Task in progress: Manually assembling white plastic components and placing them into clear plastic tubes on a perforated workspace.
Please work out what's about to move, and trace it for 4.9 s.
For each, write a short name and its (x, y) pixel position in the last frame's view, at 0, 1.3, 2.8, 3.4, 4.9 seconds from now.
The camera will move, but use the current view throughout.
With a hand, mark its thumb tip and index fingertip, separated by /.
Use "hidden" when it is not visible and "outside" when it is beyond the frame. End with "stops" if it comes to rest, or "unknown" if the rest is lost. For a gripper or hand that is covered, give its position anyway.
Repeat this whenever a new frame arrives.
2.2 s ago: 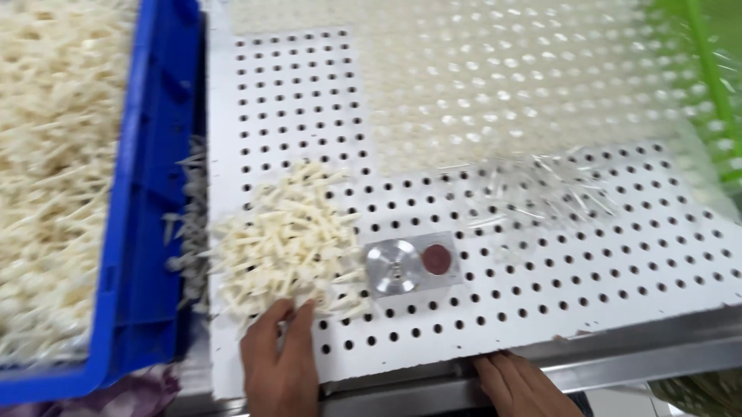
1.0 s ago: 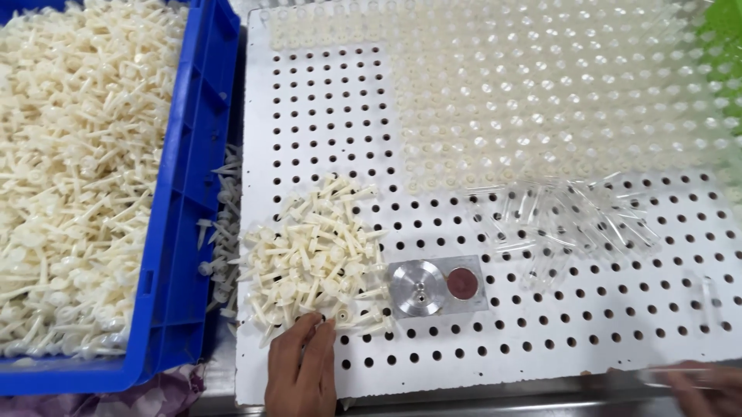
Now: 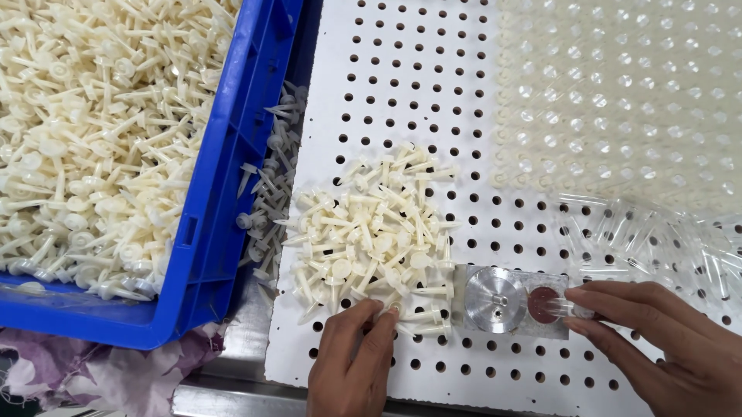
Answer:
clear plastic tube: (569, 309) (523, 284) (570, 285) (559, 298) hidden
left hand: (388, 333)/(390, 308) (454, 339)/(440, 306) (410, 350)/(413, 326) (410, 346)/(415, 319) (421, 303)/(407, 291)
right hand: (580, 326)/(577, 299) (559, 283)/(563, 260) (589, 298)/(580, 271) (574, 317)/(569, 280) outside

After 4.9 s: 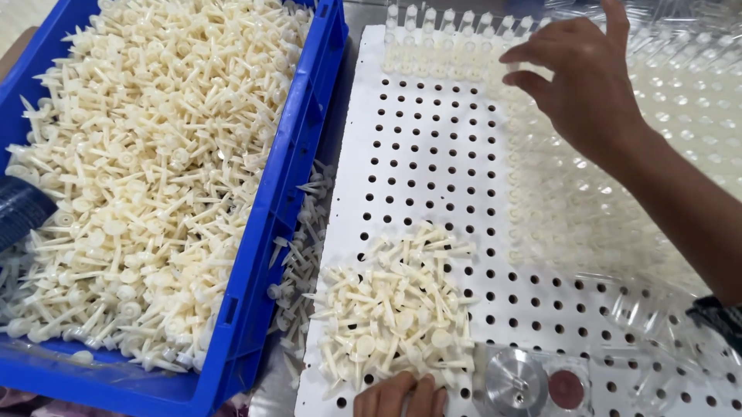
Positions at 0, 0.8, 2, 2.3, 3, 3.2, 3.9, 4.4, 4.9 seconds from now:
clear plastic tube: hidden hidden outside outside (585, 270) (526, 91) hidden hidden hidden
left hand: (443, 391)/(429, 378) (441, 413)/(435, 399) outside outside outside/(428, 386) (438, 398)/(424, 382) unknown
right hand: (514, 83)/(515, 72) (616, 390)/(605, 354) outside/(603, 407) outside (596, 286)/(592, 252) (526, 105)/(525, 90) (492, 77)/(494, 44) (670, 407)/(649, 366) (658, 391)/(658, 362)

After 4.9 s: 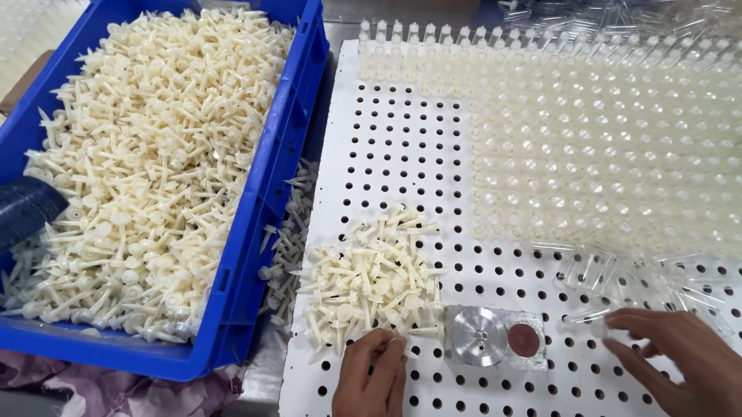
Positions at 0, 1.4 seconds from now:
clear plastic tube: (588, 328) (505, 394)
left hand: (401, 362)/(401, 342) (454, 398)/(456, 388)
right hand: (610, 348)/(610, 322) (533, 396)/(529, 374)

